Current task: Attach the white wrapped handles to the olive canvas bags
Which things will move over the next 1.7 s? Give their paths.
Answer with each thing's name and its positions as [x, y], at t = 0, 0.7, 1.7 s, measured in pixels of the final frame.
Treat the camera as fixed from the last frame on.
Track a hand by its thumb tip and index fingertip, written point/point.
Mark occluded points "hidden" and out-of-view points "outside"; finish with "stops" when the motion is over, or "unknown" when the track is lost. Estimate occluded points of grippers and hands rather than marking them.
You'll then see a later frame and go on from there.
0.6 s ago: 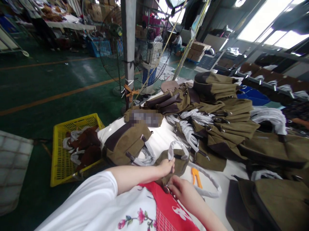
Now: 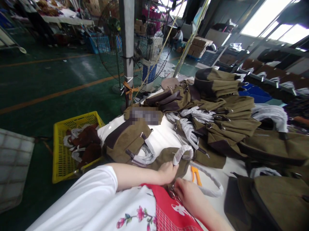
olive canvas bag with white handles: [170, 164] [183, 160] [169, 170]
left hand: [178, 165]/[177, 172] [186, 183]/[181, 168] [157, 168]/[158, 163]
right hand: [178, 186]/[177, 192] [187, 166]/[188, 173] [186, 174]/[184, 171]

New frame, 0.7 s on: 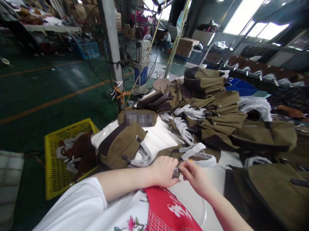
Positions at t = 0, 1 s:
olive canvas bag with white handles: [176, 159] [164, 170]
left hand: [181, 182]/[176, 167] [151, 170]/[153, 165]
right hand: [181, 165]/[182, 171] [181, 172]/[179, 169]

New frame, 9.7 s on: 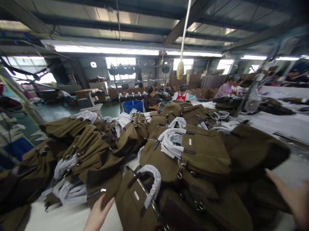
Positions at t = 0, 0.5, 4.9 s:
left hand: [114, 199]/[109, 193] outside unknown

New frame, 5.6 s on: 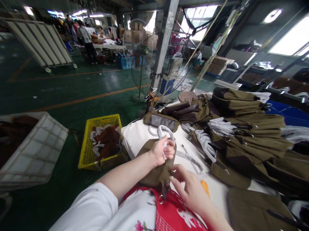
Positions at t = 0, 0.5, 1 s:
olive canvas bag with white handles: [155, 166] [160, 176] [161, 175]
left hand: [167, 134]/[171, 144] [163, 152]/[167, 160] [162, 151]/[166, 159]
right hand: [172, 175]/[172, 169] [165, 188]/[164, 186] [166, 186]/[159, 183]

